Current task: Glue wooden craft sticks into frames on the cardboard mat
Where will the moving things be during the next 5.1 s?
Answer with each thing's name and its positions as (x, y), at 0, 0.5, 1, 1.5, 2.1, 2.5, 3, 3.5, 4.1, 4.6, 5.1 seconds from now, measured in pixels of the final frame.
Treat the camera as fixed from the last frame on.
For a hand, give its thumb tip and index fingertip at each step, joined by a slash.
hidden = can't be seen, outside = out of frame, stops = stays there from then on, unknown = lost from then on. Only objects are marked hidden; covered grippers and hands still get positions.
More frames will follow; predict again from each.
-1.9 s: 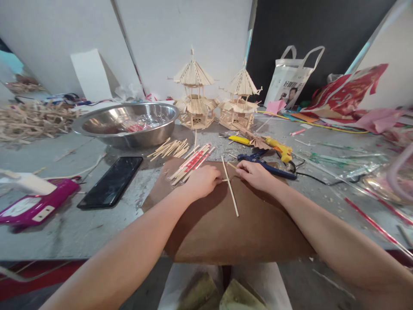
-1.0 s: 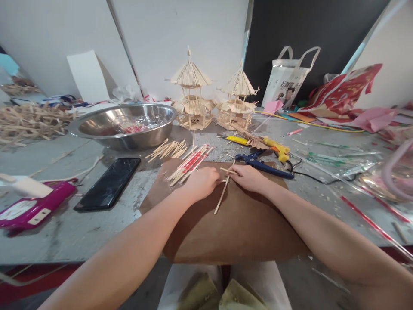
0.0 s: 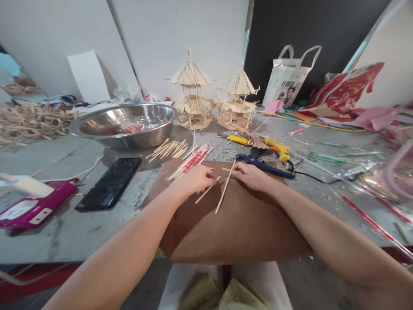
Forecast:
long wooden stick: (226, 187) (226, 187) (226, 187) (226, 187) (211, 175) (211, 175) (212, 178) (219, 178) (231, 176) stops
short wooden stick: (208, 189) (215, 190) (214, 192) (213, 192) (207, 175) (207, 179) (206, 175) (205, 173) (205, 178) (206, 186) (203, 188)
short wooden stick: (234, 172) (241, 176) (241, 176) (243, 186) (228, 182) (231, 167) (231, 171) (230, 175) (240, 174) (248, 174) (247, 173)
left hand: (216, 183)/(212, 186) (217, 183)/(215, 181) (215, 185)/(212, 187) (215, 183)/(213, 186) (208, 166)/(205, 170) (209, 169)/(204, 174) (206, 166)/(202, 170) (206, 164)/(202, 168) (207, 169)/(203, 173) (210, 178)/(204, 181) (205, 181)/(202, 186)
right hand: (233, 173)/(232, 175) (237, 173)/(238, 175) (237, 172)/(239, 175) (235, 184)/(237, 185) (225, 176)/(221, 177) (231, 170)/(226, 162) (226, 175)/(223, 171) (229, 177)/(230, 178) (236, 176)/(234, 176) (246, 178)/(249, 181) (244, 177)/(247, 179)

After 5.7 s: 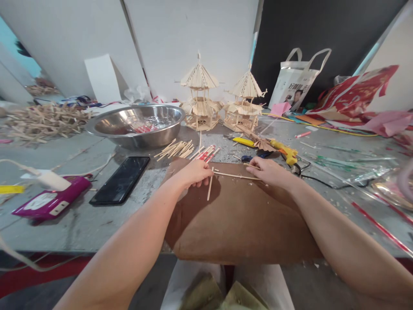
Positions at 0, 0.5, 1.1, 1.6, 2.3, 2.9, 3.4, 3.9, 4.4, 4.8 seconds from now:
short wooden stick: (210, 183) (220, 166) (228, 172) (228, 173) (230, 173) (220, 168) (215, 164) (214, 163) (214, 174) (218, 168)
yellow hot glue gun: (285, 152) (285, 152) (285, 152) (285, 152) (285, 152) (285, 152) (284, 149) (293, 135) (274, 140) (258, 150)
left hand: (213, 176)/(210, 180) (224, 169)/(222, 170) (229, 171)/(228, 177) (229, 174)/(227, 180) (231, 172)/(229, 180) (224, 168)/(221, 172) (219, 163)/(216, 168) (217, 163)/(215, 167) (221, 172)/(217, 175) (222, 169)/(218, 172)
right hand: (248, 168)/(250, 170) (242, 170)/(237, 169) (244, 167)/(240, 165) (239, 171)/(234, 174) (240, 169)/(238, 174) (264, 153)/(265, 153) (281, 151)/(289, 155) (282, 148)/(286, 145) (270, 148)/(268, 149) (259, 157)/(257, 165)

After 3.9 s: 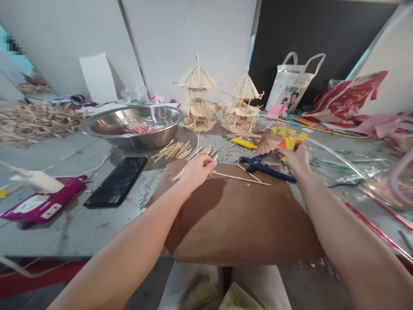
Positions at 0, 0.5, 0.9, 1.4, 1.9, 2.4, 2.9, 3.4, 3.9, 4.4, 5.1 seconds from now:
short wooden stick: (212, 164) (212, 176) (216, 169) (217, 169) (217, 168) (217, 168) (216, 168) (206, 157) (202, 155) stops
yellow hot glue gun: (289, 137) (271, 141) (256, 151) (256, 151) (256, 151) (256, 151) (256, 151) (252, 154) (248, 162) stops
left hand: (216, 164)/(213, 168) (219, 173)/(215, 176) (220, 170)/(216, 173) (221, 169)/(217, 173) (221, 169)/(216, 173) (221, 169)/(216, 173) (220, 169)/(216, 172) (207, 152)/(204, 157) (200, 150)/(201, 155) stops
right hand: (279, 149)/(283, 146) (267, 150)/(266, 150) (257, 158)/(255, 166) (256, 158)/(256, 167) (256, 158)/(257, 168) (255, 158)/(257, 167) (255, 158)/(258, 167) (248, 166)/(249, 164) (245, 177)/(244, 171) (245, 176)/(244, 170) (246, 171)/(245, 166)

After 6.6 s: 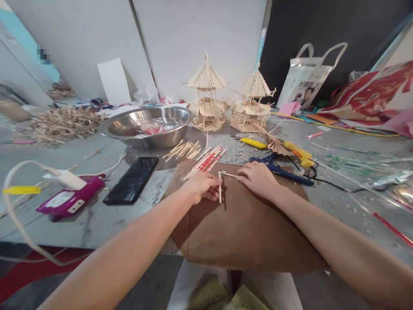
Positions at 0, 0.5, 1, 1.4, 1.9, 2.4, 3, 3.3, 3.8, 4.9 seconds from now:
right hand: (238, 176)/(238, 176) (238, 176)/(237, 180) (238, 175)/(238, 179) (238, 176)/(238, 180) (238, 176)/(238, 180) (238, 176)/(238, 180) (238, 176)/(238, 180) (238, 176)/(238, 180) (238, 176)/(238, 180) (235, 186)/(232, 186)

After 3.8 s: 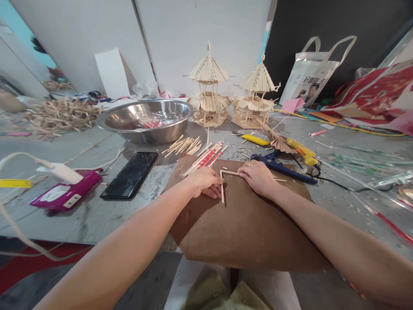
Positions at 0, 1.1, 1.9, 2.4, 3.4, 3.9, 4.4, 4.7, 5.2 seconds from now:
short wooden stick: hidden hidden (261, 171) (261, 171) (261, 171) (261, 171) (261, 171) (259, 170) (253, 164)
left hand: (227, 182)/(222, 185) (226, 182)/(223, 186) (220, 181)/(221, 185) stops
right hand: (239, 173)/(239, 177) (236, 183)/(232, 183) (225, 195)/(224, 194) (228, 189)/(225, 189) (236, 174)/(232, 177) (237, 173)/(232, 176) (263, 170)/(261, 171) (264, 173)/(264, 171) (261, 168)/(256, 166)

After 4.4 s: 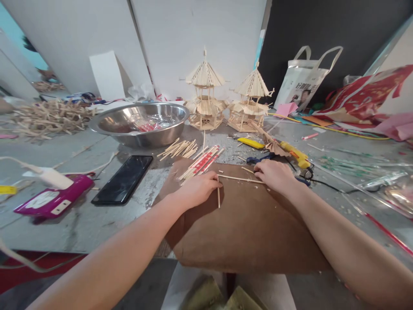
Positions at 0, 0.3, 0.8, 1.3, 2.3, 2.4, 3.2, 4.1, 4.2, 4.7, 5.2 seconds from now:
long wooden stick: (250, 180) (249, 180) (249, 180) (248, 182) (248, 189) stops
short wooden stick: (252, 173) (254, 173) (248, 168) (237, 175) (233, 179) (233, 177) (259, 157) (318, 133) (327, 129) (290, 135) (325, 122)
left hand: (215, 186)/(221, 188) (215, 186)/(221, 188) (215, 186)/(222, 188) (220, 177)/(220, 172) (217, 176)/(220, 177) (214, 176)/(218, 176) (208, 166)/(207, 172) (201, 162)/(199, 166) (200, 162)/(198, 166) (257, 166)/(255, 167) (275, 224)/(265, 225)
right hand: (258, 173)/(256, 174) (259, 176)/(260, 174) (256, 171)/(252, 170) (242, 179)/(238, 179) (240, 182)/(232, 182) (241, 181)/(233, 180) (258, 158)/(255, 160) unknown

